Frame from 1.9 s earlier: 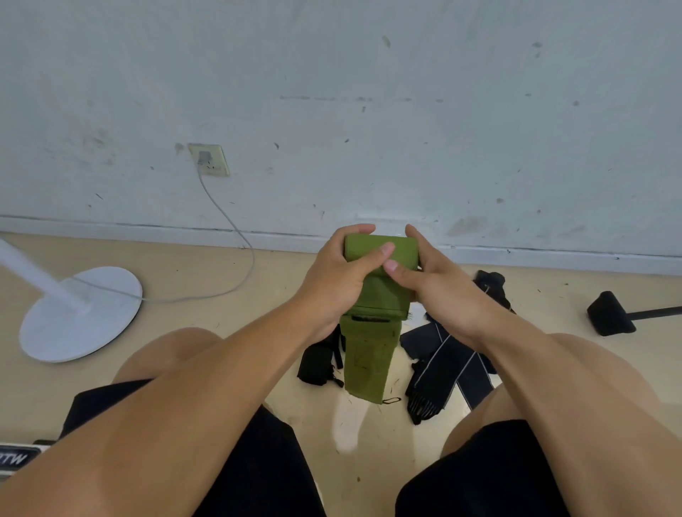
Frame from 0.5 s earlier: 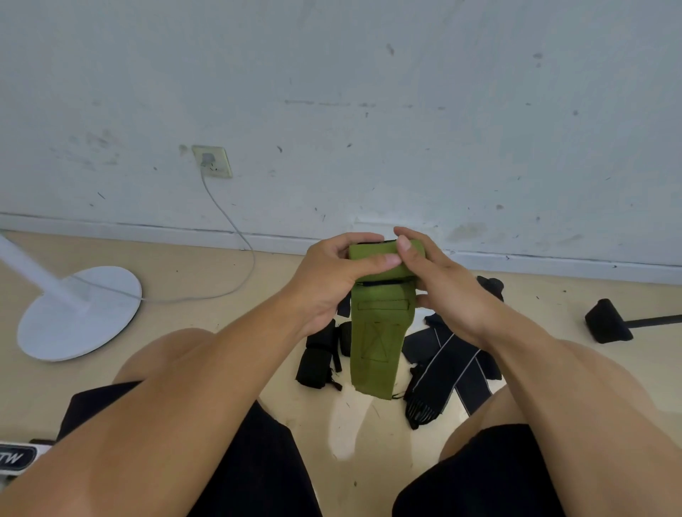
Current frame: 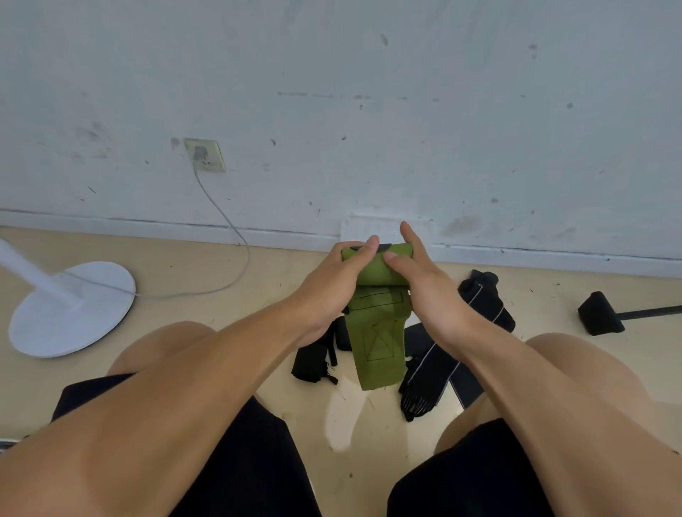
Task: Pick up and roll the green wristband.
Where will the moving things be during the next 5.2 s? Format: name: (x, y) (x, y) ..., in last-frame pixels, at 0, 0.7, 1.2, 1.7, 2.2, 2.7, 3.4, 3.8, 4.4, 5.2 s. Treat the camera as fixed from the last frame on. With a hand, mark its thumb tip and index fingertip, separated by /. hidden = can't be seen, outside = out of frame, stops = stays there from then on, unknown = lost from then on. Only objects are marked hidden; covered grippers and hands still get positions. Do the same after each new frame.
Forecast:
green wristband: (377, 296) (375, 292) (365, 289) (381, 289) (373, 289) (380, 306) (387, 286) (378, 284) (388, 279) (384, 285)
left hand: (380, 233)/(375, 245) (375, 236)/(383, 253) (368, 237)/(364, 233) (385, 263)/(388, 248) (376, 263)/(370, 229) (381, 284)/(376, 237) (379, 248)/(391, 253) (377, 269)/(372, 240) (380, 244)/(382, 235) (371, 249)/(371, 227)
right hand: (385, 249)/(401, 217) (381, 271)/(382, 233) (376, 252)/(387, 213) (388, 250)/(388, 223) (382, 249)/(392, 219) (378, 256)/(389, 240) (389, 256)/(393, 213) (383, 235)/(369, 237) (393, 253)/(397, 226) (380, 247)/(379, 252)

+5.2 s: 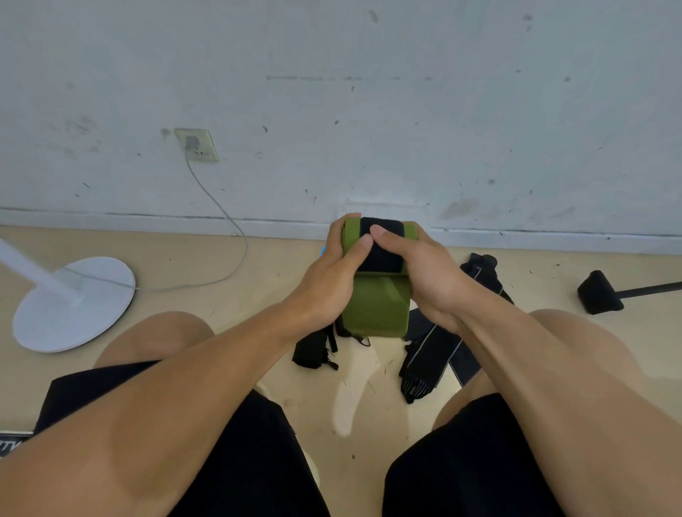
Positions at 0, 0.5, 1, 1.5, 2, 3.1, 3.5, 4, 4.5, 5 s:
green wristband: (377, 267) (381, 271) (385, 280) (369, 266) (377, 256) (370, 266) (362, 281) (348, 279) (335, 282) (335, 303)
left hand: (363, 231)/(363, 209) (363, 225)/(371, 226) (391, 232)/(384, 217) (368, 221)/(368, 225) (370, 245)/(369, 218) (350, 227)/(356, 245) (353, 247)/(367, 263) (331, 274)/(352, 266) (316, 266)/(338, 273) (317, 266)/(332, 282)
right hand: (371, 229)/(372, 234) (369, 245)/(374, 212) (377, 218)/(370, 238) (370, 236)/(375, 218) (378, 219)/(374, 224) (367, 240)/(374, 220) (363, 246)/(382, 216) (350, 261)/(357, 239) (331, 247)/(341, 263) (331, 264)/(347, 252)

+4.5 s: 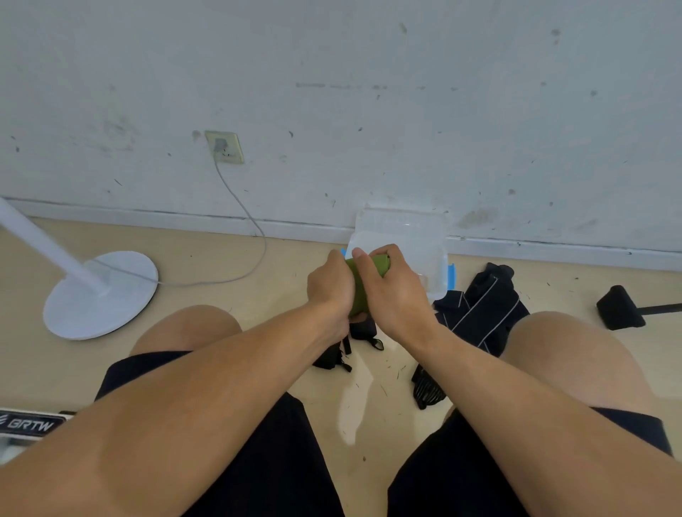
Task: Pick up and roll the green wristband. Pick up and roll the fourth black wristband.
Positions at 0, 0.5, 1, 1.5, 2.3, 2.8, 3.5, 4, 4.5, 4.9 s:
green wristband: (362, 280) (363, 307) (381, 343) (374, 339) (363, 352) (358, 343) (352, 336) (354, 345) stops
black wristband with grey stripes: (485, 318) (485, 318) (485, 318) (485, 318) (485, 318) (485, 318) (485, 318) (476, 323) (468, 318) (496, 303)
plain black strap: hidden hidden hidden hidden hidden hidden hidden (428, 319) (428, 319) (489, 345)
left hand: (341, 266)/(361, 274) (341, 266)/(355, 282) (355, 282)/(366, 296) (342, 322)/(347, 321) (313, 368)/(316, 336) (313, 360)/(326, 334) (330, 357)/(324, 326) (384, 349)/(378, 324) (407, 338)/(408, 319) (444, 294)/(444, 271)
right hand: (358, 248)/(366, 264) (357, 264)/(371, 253) (368, 335)/(390, 282) (371, 338)/(391, 321) (366, 366)/(369, 343) (367, 355)/(382, 328) (357, 346)/(362, 331) (432, 355)/(462, 353) (450, 329)/(462, 328) (527, 273)/(518, 280)

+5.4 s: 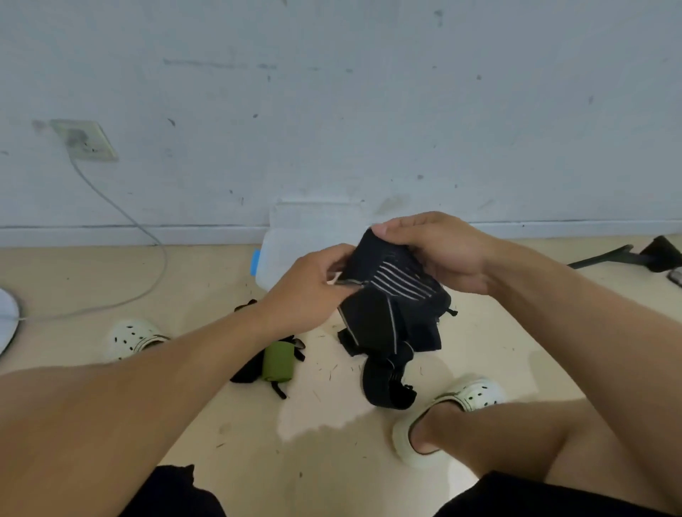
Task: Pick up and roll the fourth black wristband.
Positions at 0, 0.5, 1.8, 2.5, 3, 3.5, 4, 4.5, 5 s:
black wristband with grey stripes: (384, 282) (340, 277) (325, 393) (325, 395) (320, 368) (339, 341) (333, 321) (343, 292) (338, 330)
plain black strap: (387, 378) (387, 378) (387, 378) (387, 378) (387, 378) (385, 391) (380, 372) (371, 363) (369, 330)
left hand: (364, 281)/(368, 257) (308, 248)/(329, 255) (310, 354)/(321, 326) (319, 348)/(320, 327) (311, 343)/(312, 304) (335, 322)/(325, 322) (334, 291)/(324, 289) (334, 250)/(326, 257) (335, 250)/(334, 262)
right hand: (375, 226)/(367, 246) (373, 279)/(350, 275) (347, 355)/(333, 324) (348, 354)/(340, 351) (318, 331)/(316, 331) (380, 378)/(402, 347) (408, 296)/(403, 301) (415, 219)/(399, 221) (317, 301)/(300, 289)

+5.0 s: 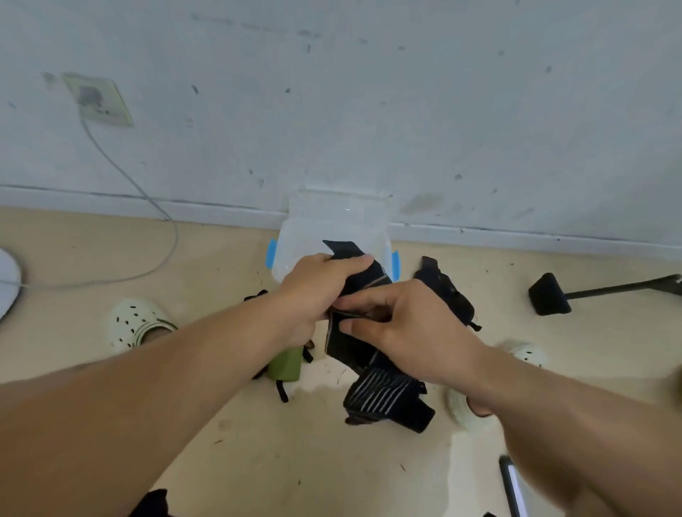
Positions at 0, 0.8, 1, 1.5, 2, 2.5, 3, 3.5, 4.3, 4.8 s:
black wristband with grey stripes: (362, 346) (366, 302) (363, 316) (375, 298) (375, 288) (386, 280) (389, 283) (383, 309) (360, 285) (384, 300)
left hand: (372, 259)/(367, 270) (365, 277)/(368, 242) (373, 291)/(378, 256) (334, 255)/(324, 224) (325, 234)/(321, 221) (389, 270)/(387, 262) (397, 268)/(382, 242) (398, 257)/(387, 243) (353, 221)/(352, 221) (364, 230)/(366, 229)
right hand: (348, 320)/(330, 304) (415, 335)/(379, 306) (404, 347)/(373, 310) (427, 308)/(438, 313) (446, 251)/(447, 250) (395, 271)/(385, 263) (408, 264)/(389, 262) (412, 253)/(401, 246) (432, 260)/(422, 252) (423, 262)/(420, 259)

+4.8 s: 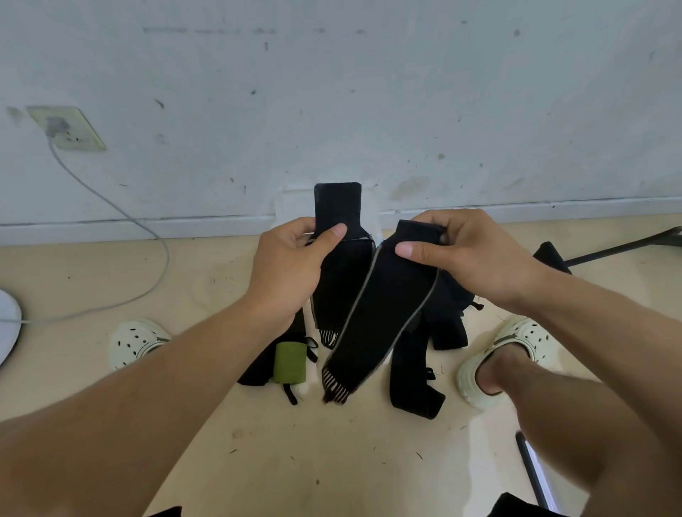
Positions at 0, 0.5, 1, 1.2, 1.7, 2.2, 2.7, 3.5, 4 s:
black wristband with grey stripes: (368, 293) (377, 295) (354, 312) (361, 309) (368, 303) (369, 291) (368, 301) (351, 292) (354, 303)
left hand: (339, 224)/(341, 223) (374, 258)/(367, 242) (363, 258)/(357, 249) (363, 263)/(356, 251) (359, 258)/(358, 252) (346, 240)/(356, 241) (373, 270)/(363, 249) (323, 227)/(304, 221) (350, 229)/(335, 229)
right hand: (401, 250)/(398, 247) (389, 245)/(376, 245) (384, 271)/(382, 274) (393, 263)/(390, 267) (395, 237)/(396, 221) (400, 230)/(399, 212) (389, 231)/(401, 217) (385, 241)/(386, 248) (367, 266)/(366, 268)

